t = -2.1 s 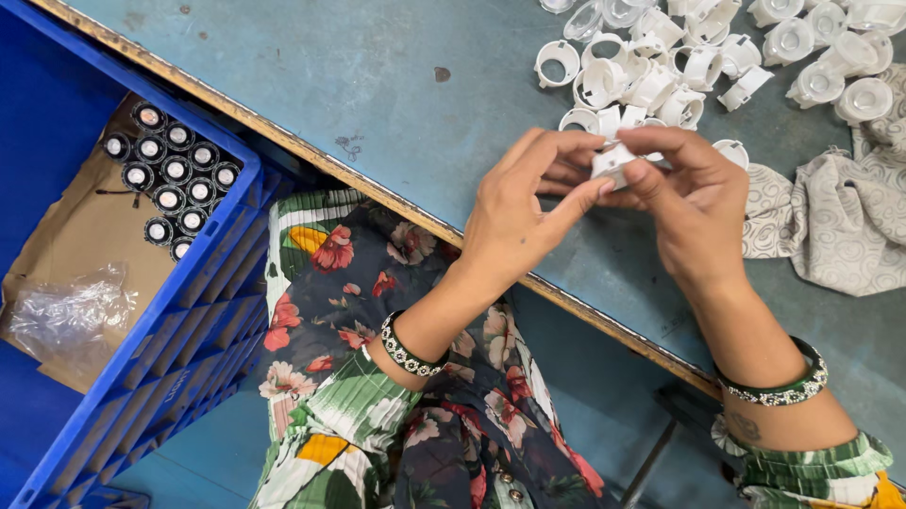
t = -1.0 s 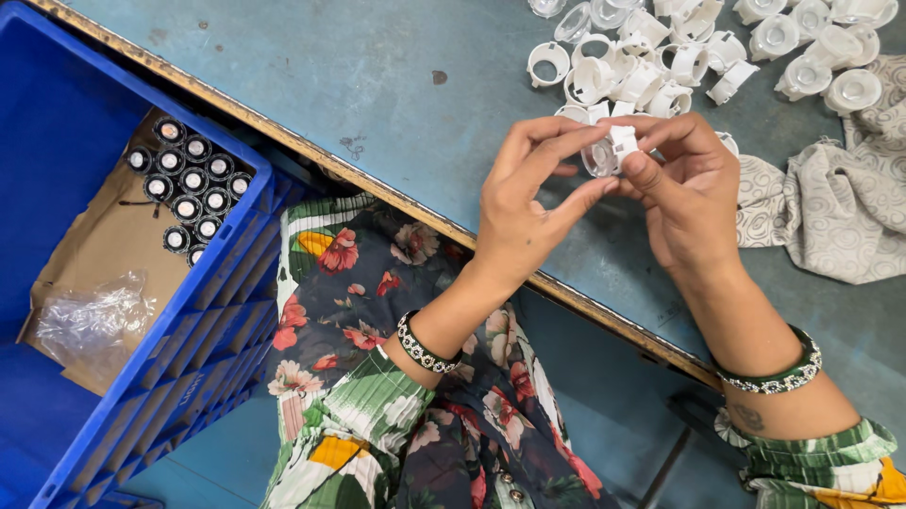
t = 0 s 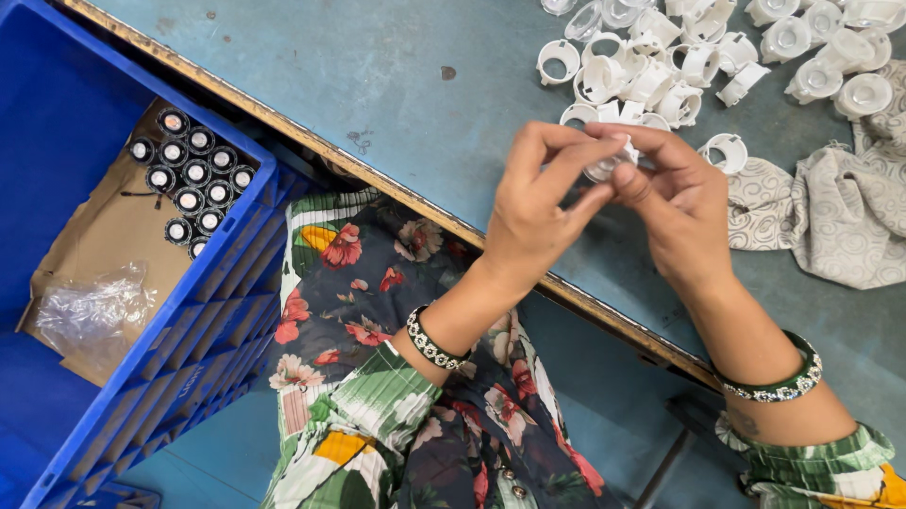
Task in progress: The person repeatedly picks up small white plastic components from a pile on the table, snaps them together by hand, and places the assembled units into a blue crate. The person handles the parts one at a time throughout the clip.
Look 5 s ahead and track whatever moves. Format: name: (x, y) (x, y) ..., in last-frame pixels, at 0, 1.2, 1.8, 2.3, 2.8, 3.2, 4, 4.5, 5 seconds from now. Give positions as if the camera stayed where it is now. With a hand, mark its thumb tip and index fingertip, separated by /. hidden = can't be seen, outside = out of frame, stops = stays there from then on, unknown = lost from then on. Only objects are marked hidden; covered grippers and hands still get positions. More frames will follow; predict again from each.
white plastic ring holder: (620, 156) (608, 175) (613, 168) (619, 156) (620, 164) (611, 167) (615, 177) (610, 169) (621, 170)
clear plastic lens: (602, 165) (605, 179) (609, 174) (607, 165) (610, 167) (606, 173) (616, 181) (610, 171) (621, 168)
left hand: (612, 186)/(617, 139) (610, 190)/(599, 167) (608, 185)/(598, 155) (622, 179)/(607, 143) (626, 195)/(608, 147) (615, 187)/(602, 152) (610, 182)/(605, 158) (598, 168)/(600, 151) (595, 166)/(609, 143)
right hand: (622, 171)/(608, 137) (623, 171)/(612, 161) (631, 165)/(612, 151) (651, 148)/(614, 135) (641, 149)/(617, 132) (628, 159)/(607, 142) (638, 154)/(614, 144) (635, 159)/(621, 148) (642, 150)/(619, 151)

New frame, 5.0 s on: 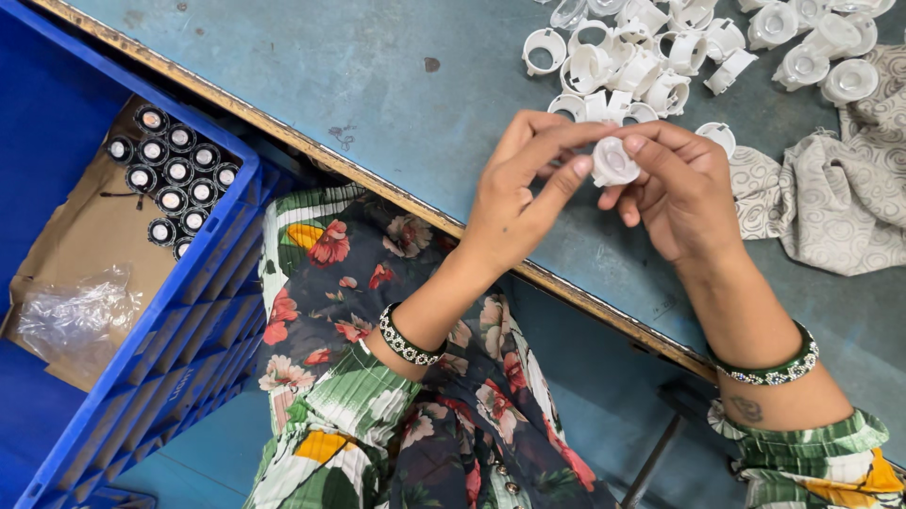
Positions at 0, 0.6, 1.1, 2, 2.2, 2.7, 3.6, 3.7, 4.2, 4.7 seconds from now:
white plastic ring holder: (614, 161) (606, 172) (601, 166) (603, 154) (601, 154) (613, 142) hidden hidden hidden hidden
left hand: (588, 158)/(602, 134) (591, 186)/(585, 152) (590, 182)/(583, 152) (595, 175)/(588, 134) (593, 171)/(585, 132) (596, 180)/(580, 121) (501, 284)/(508, 315) (497, 326)/(491, 334) (488, 177)/(488, 158) (492, 169)/(490, 149)
right hand: (636, 140)/(612, 141) (612, 184)/(623, 165) (614, 174)/(601, 148) (657, 131)/(619, 139) (647, 145)/(616, 140) (638, 155)/(627, 136) (754, 92)/(760, 83) (715, 121)/(720, 110) (753, 109)/(737, 114) (778, 120)/(753, 121)

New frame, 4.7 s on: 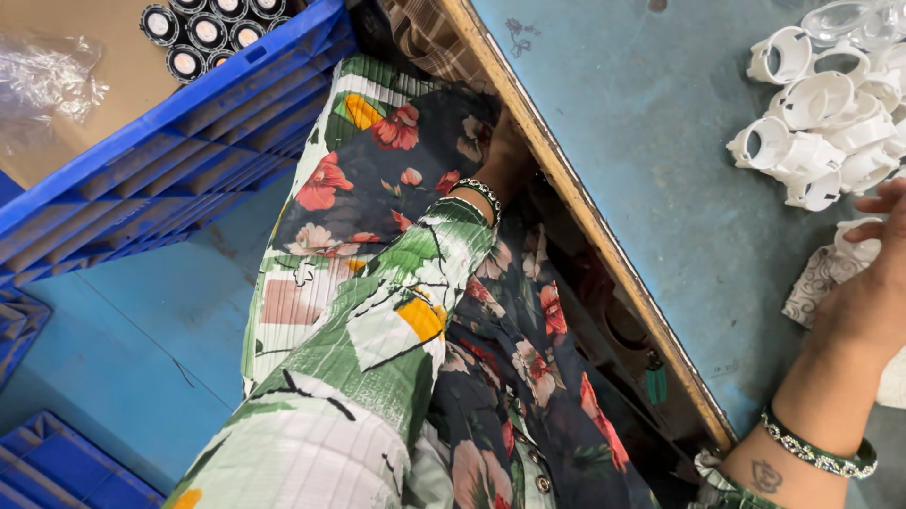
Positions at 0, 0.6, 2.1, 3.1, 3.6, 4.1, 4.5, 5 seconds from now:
white plastic ring holder: (815, 189) (815, 189) (815, 189) (815, 189) (815, 189) (741, 170) (761, 181) (784, 181)
left hand: (546, 148)/(551, 127) (527, 161)/(522, 148) (516, 168)/(517, 147) (517, 155)/(517, 131) (397, 77)/(399, 76) outside outside outside
right hand: (900, 214)/(868, 205) (890, 151)/(884, 163) (877, 147)/(860, 163) (853, 148)/(862, 151) (766, 196)/(817, 167) (729, 209)/(748, 198) (754, 211)/(773, 201) (755, 213)/(782, 207)

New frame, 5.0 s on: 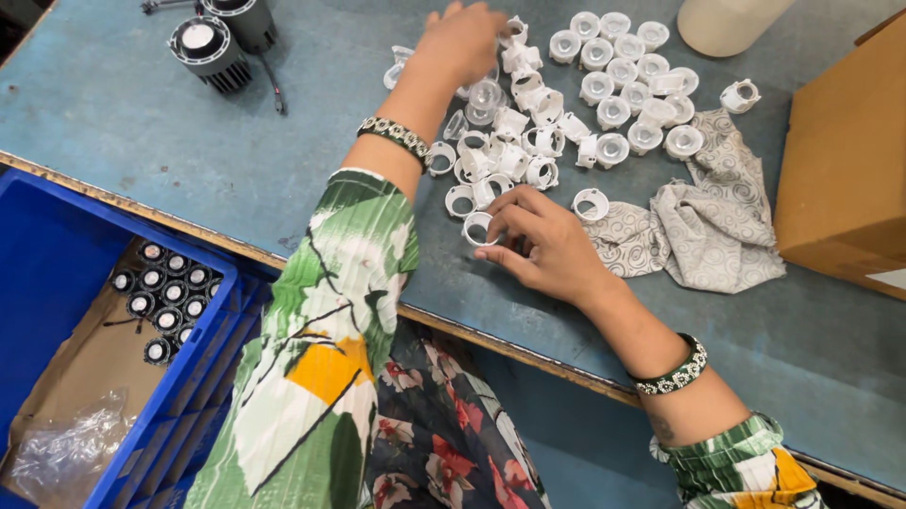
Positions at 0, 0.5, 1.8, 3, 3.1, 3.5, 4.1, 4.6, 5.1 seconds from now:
white plastic ring holder: (480, 229) (493, 226) (501, 228) stops
clear plastic lens: hidden hidden (476, 227) (483, 238) (483, 238) (486, 240) (491, 243) (489, 242) (502, 241)
left hand: (487, 51)/(507, 36) (463, 65)/(474, 45) (477, 236)/(479, 205) (490, 261)/(485, 213) (492, 263)/(486, 213) (495, 262)/(486, 215) (495, 264)/(488, 220) (492, 261)/(488, 222) (490, 253)/(484, 219)
right hand: (479, 255)/(496, 241) (483, 248)/(508, 238) (497, 253)/(506, 206) (522, 227)/(504, 214) (518, 232)/(502, 213) (520, 230)/(502, 214) (519, 232)/(500, 220) (503, 251)/(490, 222) (511, 242)/(503, 219)

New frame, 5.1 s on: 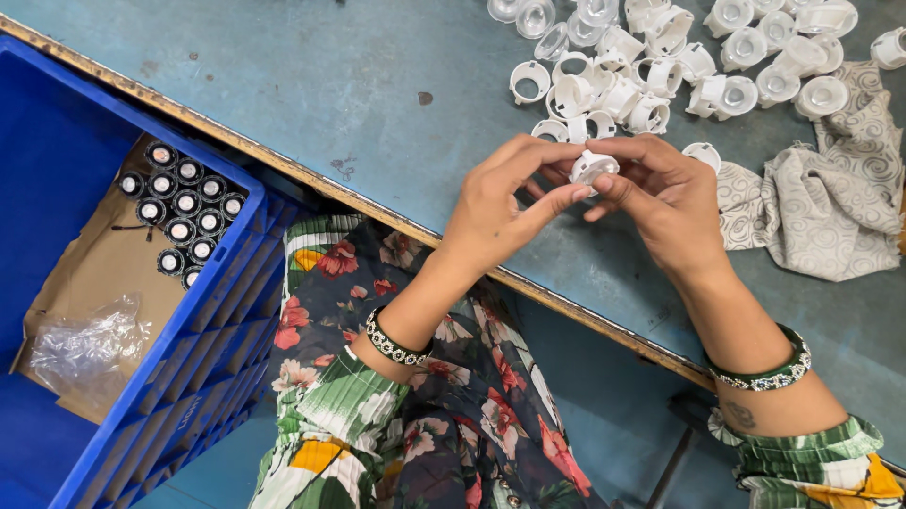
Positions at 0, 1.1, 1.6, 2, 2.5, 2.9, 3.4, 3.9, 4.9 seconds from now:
clear plastic lens: (593, 177) (591, 182) (583, 174) (587, 173) (578, 167) (572, 170) (576, 175) (575, 175) (590, 185)
left hand: (580, 191)/(579, 147) (579, 184)/(578, 154) (568, 175)/(573, 143) (580, 183)/(579, 141) (575, 190)/(578, 139) (579, 197)/(574, 137) (581, 202)/(579, 142) (582, 203)/(578, 148) (579, 196)/(570, 168)
right hand: (601, 178)/(594, 147) (601, 174)/(595, 156) (598, 189)/(590, 146) (598, 181)/(593, 147) (593, 188)/(590, 144) (619, 166)/(603, 142) (611, 173)/(595, 149) (616, 175)/(590, 150) (593, 182)/(585, 159)

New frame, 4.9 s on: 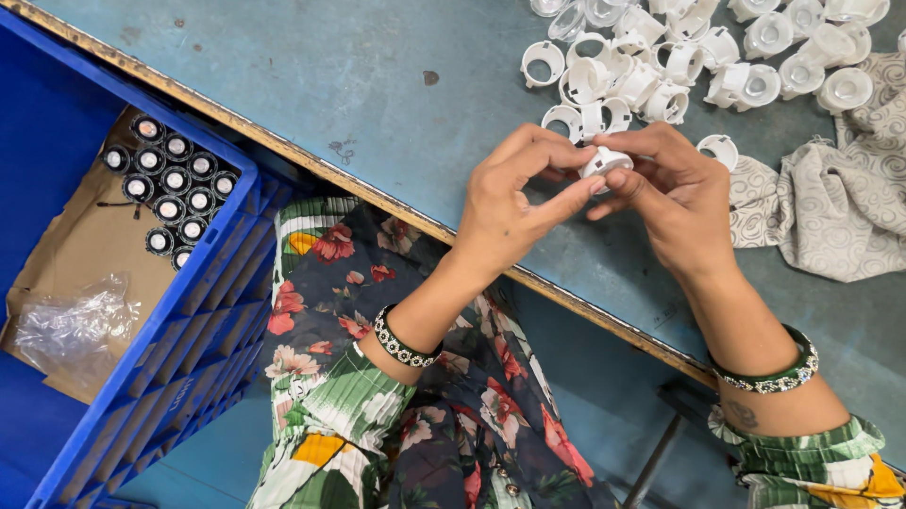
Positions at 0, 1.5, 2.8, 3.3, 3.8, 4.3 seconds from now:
white plastic ring holder: (606, 164) (603, 162) (588, 159) (596, 164) (606, 147) (777, 101)
clear plastic lens: (606, 173) (603, 168) (588, 168) (594, 175) (601, 155) (776, 98)
left hand: (595, 184)/(586, 155) (596, 179)/(591, 146) (573, 170)/(584, 136) (565, 169)/(579, 146) (571, 164)/(574, 118) (569, 164)/(577, 137)
right hand: (609, 170)/(601, 144) (608, 162)/(604, 141) (602, 170)/(610, 144) (592, 183)/(621, 156) (630, 154)/(627, 148) (765, 110)/(784, 105)

